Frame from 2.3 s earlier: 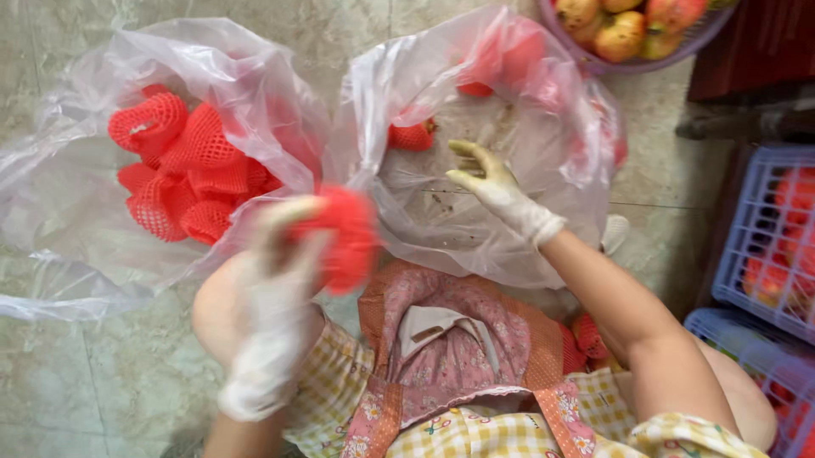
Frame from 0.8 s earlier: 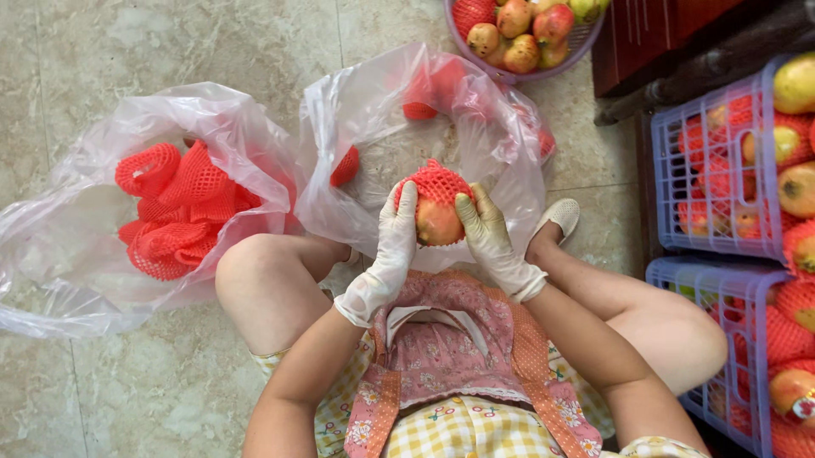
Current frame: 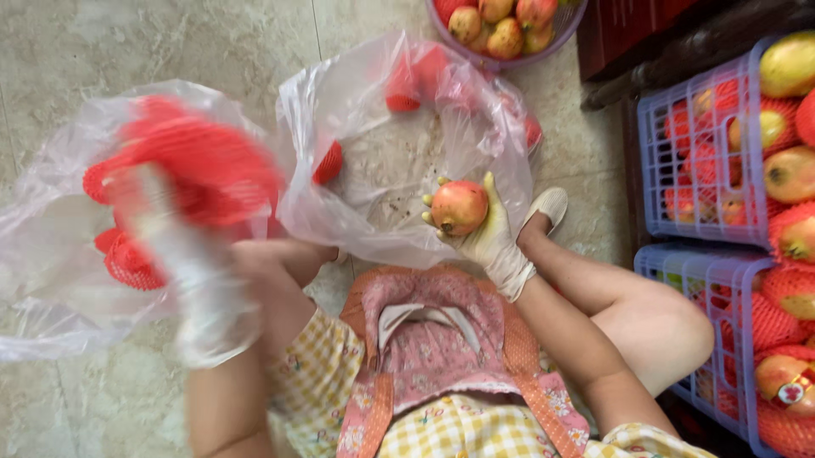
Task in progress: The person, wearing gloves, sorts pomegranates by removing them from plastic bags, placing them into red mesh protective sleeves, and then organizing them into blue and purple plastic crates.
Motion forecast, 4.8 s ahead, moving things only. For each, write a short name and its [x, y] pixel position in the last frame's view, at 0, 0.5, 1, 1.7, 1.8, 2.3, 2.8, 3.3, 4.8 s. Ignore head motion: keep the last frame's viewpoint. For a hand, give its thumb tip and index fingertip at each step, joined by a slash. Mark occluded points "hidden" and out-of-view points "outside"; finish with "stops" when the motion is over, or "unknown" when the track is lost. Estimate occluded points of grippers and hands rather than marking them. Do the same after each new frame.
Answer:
red-orange pomegranate: [458, 207] outside hidden hidden hidden hidden hidden hidden hidden
red mesh sleeve: [204, 159] [136, 222] stops
yellow-pink pomegranate: [327, 162] [327, 162] [318, 153] [369, 154] [389, 155] [436, 152] [475, 46] hidden hidden
red mesh sleeve: [327, 162] [327, 162] [317, 150] [367, 151] [388, 152] [402, 131] [117, 158] [137, 205] [137, 205]
yellow-orange pomegranate: [402, 87] [402, 87] [402, 87] [402, 87] [402, 87] [402, 87] [402, 87] [396, 85] [376, 156]
red mesh sleeve: [402, 87] [402, 87] [402, 87] [402, 87] [402, 87] [402, 87] [402, 87] [392, 80] [412, 139]
left hand: [151, 182]/[134, 169] [344, 182]/[347, 149] [345, 169]/[323, 153] [359, 138]/[361, 138] [371, 139]/[387, 141] [386, 99]/[397, 100] [124, 141]/[77, 128] [241, 136]/[227, 84] [326, 116]/[366, 93]
right hand: [494, 176]/[443, 183] [509, 18]/outside [501, 7]/outside [420, 181]/[412, 131] [407, 183]/[409, 119] [471, 127]/[426, 133] [491, 26]/[485, 26] [407, 54]/[410, 58] [408, 136]/[418, 106]

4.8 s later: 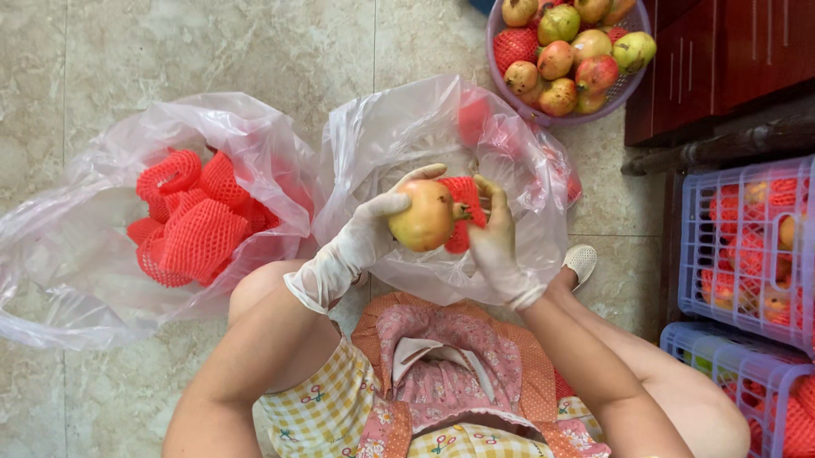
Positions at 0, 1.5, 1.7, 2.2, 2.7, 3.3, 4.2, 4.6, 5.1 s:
yellow-orange pomegranate: [422, 214] [557, 70] hidden hidden hidden hidden hidden hidden hidden
red mesh sleeve: [462, 210] [182, 132] [182, 132] hidden hidden hidden hidden hidden hidden
yellow pomegranate: [472, 118] [472, 118] [472, 118] [461, 139] [435, 194] [485, 302] [520, 199] [633, 72] hidden
red mesh sleeve: [472, 118] [472, 118] [472, 118] [461, 139] [433, 191] [494, 260] [48, 316] [102, 217] [136, 197]
left hand: [403, 199]/[437, 172] [300, 223]/[313, 187] [385, 232]/[398, 196] [373, 223]/[378, 179] [398, 240]/[400, 183] [490, 343]/[477, 240] [145, 273]/[83, 229] [160, 198]/[116, 181] [400, 190]/[387, 169]
right hand: [460, 208]/[476, 182] [550, 48]/[554, 38] [434, 181]/[423, 178] [441, 161]/[447, 137] [448, 179]/[431, 179] [506, 215]/[496, 222] [559, 171]/[515, 175] [606, 80]/[654, 59] [495, 130]/[492, 121]

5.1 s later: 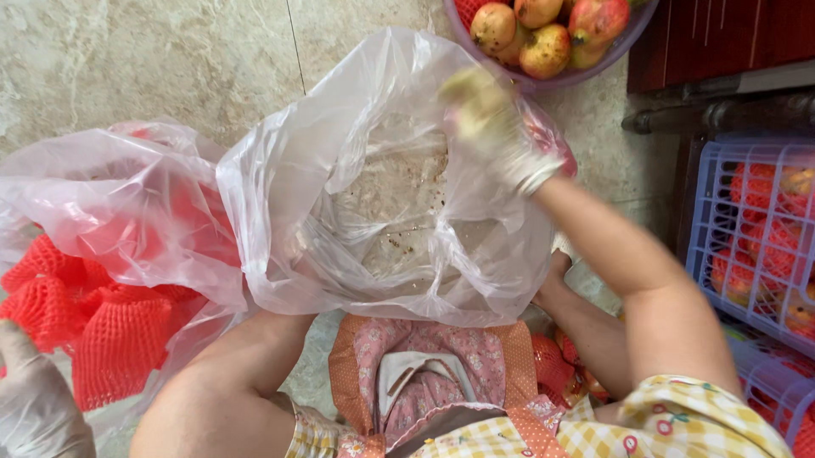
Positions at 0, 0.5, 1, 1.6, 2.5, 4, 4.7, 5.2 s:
yellow-red pomegranate: [477, 117] [477, 117] [465, 122] [429, 249] [378, 376] hidden hidden hidden
red mesh sleeve: [477, 117] [477, 117] [461, 122] [427, 245] [516, 267] [430, 195] [422, 192] [432, 181]
pale orange pomegranate: hidden [522, 129] [522, 129] [522, 129] [522, 129] [522, 129] [542, 113] [500, 110]
left hand: [360, 218]/[341, 191] [395, 392]/[398, 359] [412, 367]/[414, 340] [432, 362]/[400, 294] [366, 313]/[379, 260] [427, 208]/[425, 204] [425, 194]/[430, 195] [419, 196]/[414, 156]
right hand: [465, 118]/[461, 108] [522, 137]/[533, 136] [465, 134]/[463, 107] [454, 208]/[430, 211] [563, 219]/[552, 194] [464, 179]/[454, 170] [514, 145]/[524, 112] [493, 132]/[514, 85]

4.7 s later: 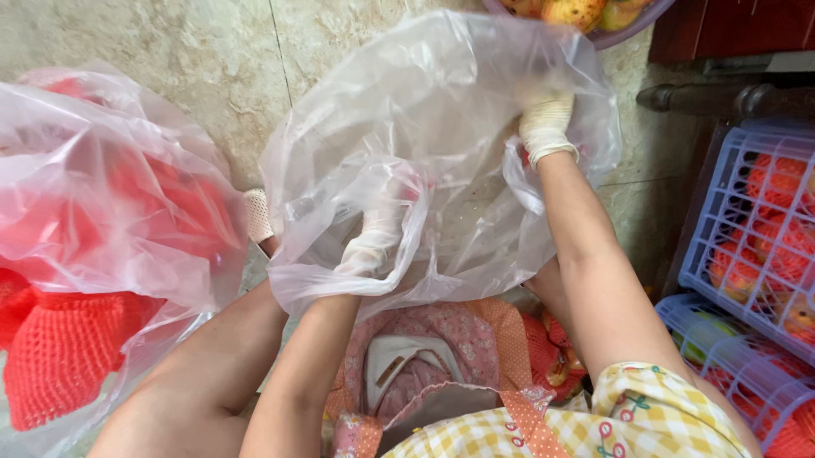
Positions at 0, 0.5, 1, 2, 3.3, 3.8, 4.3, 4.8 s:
clear plastic bag: [433, 165] [433, 165] [433, 165] [433, 165] [433, 165] [433, 165] [433, 165] [446, 193]
red mesh sleeve: [405, 184] [416, 181] [415, 191] [428, 225] [444, 381] [404, 340] [403, 333] [400, 428]
pale orange pomegranate: [541, 92] [497, 105] hidden hidden hidden hidden hidden hidden
dark-spotted yellow-red pomegranate: [539, 149] [539, 149] [539, 149] [471, 229] [630, 279] outside outside outside
red mesh sleeve: [539, 149] [539, 149] [539, 149] [469, 214] [487, 332] [447, 293] [448, 284] [474, 392]
left hand: [408, 179]/[413, 179] [401, 186]/[397, 142] [401, 194]/[400, 155] [475, 270]/[429, 205] [420, 314]/[421, 319] [395, 282]/[392, 286] [396, 269]/[395, 275] [417, 369]/[403, 366]
right hand: [507, 124]/[521, 87] [487, 122]/[516, 73] [512, 52]/[493, 44] [484, 213]/[478, 185] [711, 331]/[572, 252] outside [641, 11]/outside [422, 280]/[419, 282]

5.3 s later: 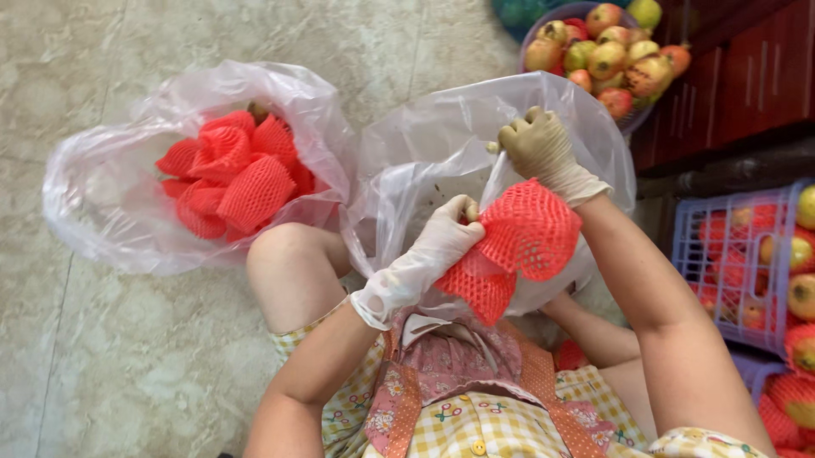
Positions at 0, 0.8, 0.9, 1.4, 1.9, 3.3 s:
clear plastic bag: [490, 184] [564, 193] [567, 189] [551, 223] [548, 203] [506, 189]
red mesh sleeve: [478, 282] [539, 282] [550, 289] [559, 294] [571, 281] hidden
red mesh sleeve: [531, 229] [236, 200] [195, 202] [204, 202] stops
left hand: [481, 225]/[474, 219] [229, 166]/[210, 169] [200, 165]/[173, 155] [353, 135]/[351, 90] [514, 207]/[477, 151] [391, 144]/[364, 89]
right hand: [497, 146]/[512, 143] [642, 172]/[649, 156] [638, 185]/[644, 162] [565, 259]/[580, 223] [564, 290]/[574, 240] [574, 214]/[646, 183]

